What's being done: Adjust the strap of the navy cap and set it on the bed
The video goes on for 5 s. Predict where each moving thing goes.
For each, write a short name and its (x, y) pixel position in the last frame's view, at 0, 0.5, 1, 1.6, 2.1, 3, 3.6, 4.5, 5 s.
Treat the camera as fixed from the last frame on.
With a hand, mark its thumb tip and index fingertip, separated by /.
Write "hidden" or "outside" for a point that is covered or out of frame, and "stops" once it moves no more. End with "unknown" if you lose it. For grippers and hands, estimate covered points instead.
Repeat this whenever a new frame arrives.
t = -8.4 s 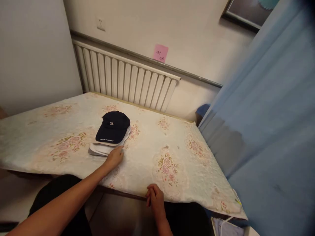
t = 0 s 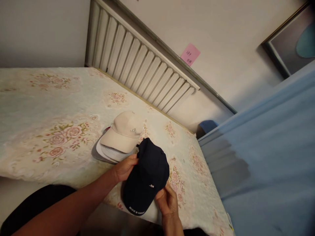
navy baseball cap: (147, 176) (148, 184) (150, 186) (151, 190) (149, 192) (146, 199) (147, 200) (148, 184) (146, 184)
left hand: (145, 162)/(149, 158) (143, 158)/(147, 157) (142, 157)/(147, 157) (142, 161)/(147, 159) (142, 158)/(146, 159) (143, 163)/(148, 163) (144, 165)/(147, 165) (143, 160)/(147, 154) (142, 158)/(146, 151)
right hand: (165, 181)/(164, 173) (172, 178)/(170, 175) (178, 181)/(176, 175) (179, 182)/(177, 169) (178, 181)/(175, 169) (173, 183)/(171, 173) (176, 180)/(173, 170) (172, 176)/(166, 174) (162, 187)/(160, 183)

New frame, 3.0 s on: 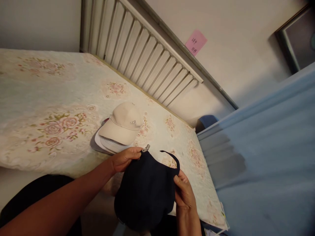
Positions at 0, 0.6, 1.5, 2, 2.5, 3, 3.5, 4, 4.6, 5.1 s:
navy baseball cap: (146, 190) (147, 192) (148, 176) (146, 175) (147, 180) (149, 174) (145, 170) (144, 170) stops
left hand: (143, 156)/(148, 155) (144, 157)/(147, 158) (143, 153)/(147, 146) (142, 150)/(146, 143) (140, 147)/(146, 146) (145, 159)/(152, 156) (144, 151)/(149, 148) (142, 147)/(150, 150) (144, 154)/(149, 148) (144, 153)/(149, 149)
right hand: (174, 175)/(171, 166) (176, 172)/(173, 163) (171, 168)/(166, 166) (162, 178)/(160, 175) unknown

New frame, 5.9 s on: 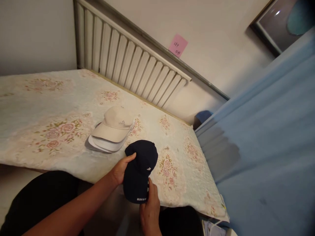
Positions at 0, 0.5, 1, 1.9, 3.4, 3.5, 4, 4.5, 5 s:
navy baseball cap: (140, 168) (151, 174) (152, 175) (148, 190) (144, 195) (145, 194) (142, 200) (145, 212) (146, 196)
left hand: (138, 154)/(146, 160) (152, 163)/(157, 165) (158, 174)/(153, 164) (150, 165)/(152, 169) (149, 168)/(152, 171) (149, 168)/(153, 172) (152, 171)/(154, 172) unknown
right hand: (145, 195)/(150, 178) (158, 199)/(160, 183) (157, 200)/(159, 184) (147, 186)/(147, 171) (154, 178)/(154, 165) (159, 175)/(158, 163) (148, 183)/(149, 168) (147, 191)/(147, 172) (163, 175)/(162, 164)

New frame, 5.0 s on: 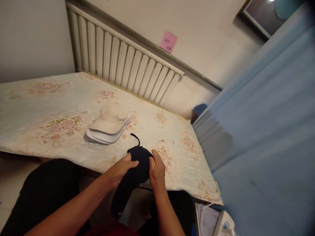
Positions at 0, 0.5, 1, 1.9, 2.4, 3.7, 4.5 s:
navy baseball cap: (134, 175) (131, 177) (133, 171) (136, 162) (142, 154) (129, 152) (140, 161)
left hand: (142, 163)/(144, 154) (140, 162)/(142, 154) (135, 153)/(138, 148) (135, 145)/(142, 148) (141, 181)/(150, 158) (132, 156)/(135, 149) (141, 162)/(143, 155)
right hand: (150, 158)/(151, 150) (140, 163)/(142, 152) (151, 182)/(148, 170) (131, 199)/(136, 178) (148, 178)/(151, 160) (154, 159)/(155, 152) (159, 163)/(161, 154)

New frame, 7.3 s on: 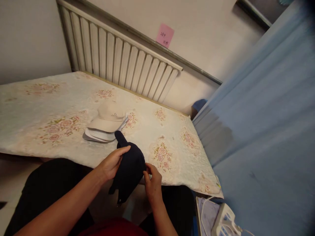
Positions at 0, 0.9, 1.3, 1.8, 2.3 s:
navy baseball cap: (129, 168) (132, 168) (136, 165) (142, 157) (143, 154)
left hand: (132, 149)/(136, 154) (137, 156)/(139, 155) (138, 150)/(139, 150) (141, 140)/(144, 140) (140, 138)/(145, 138)
right hand: (147, 172)/(145, 164) (150, 170)/(147, 165) (153, 165)/(151, 160) (156, 179)/(151, 176) (144, 185)/(139, 179)

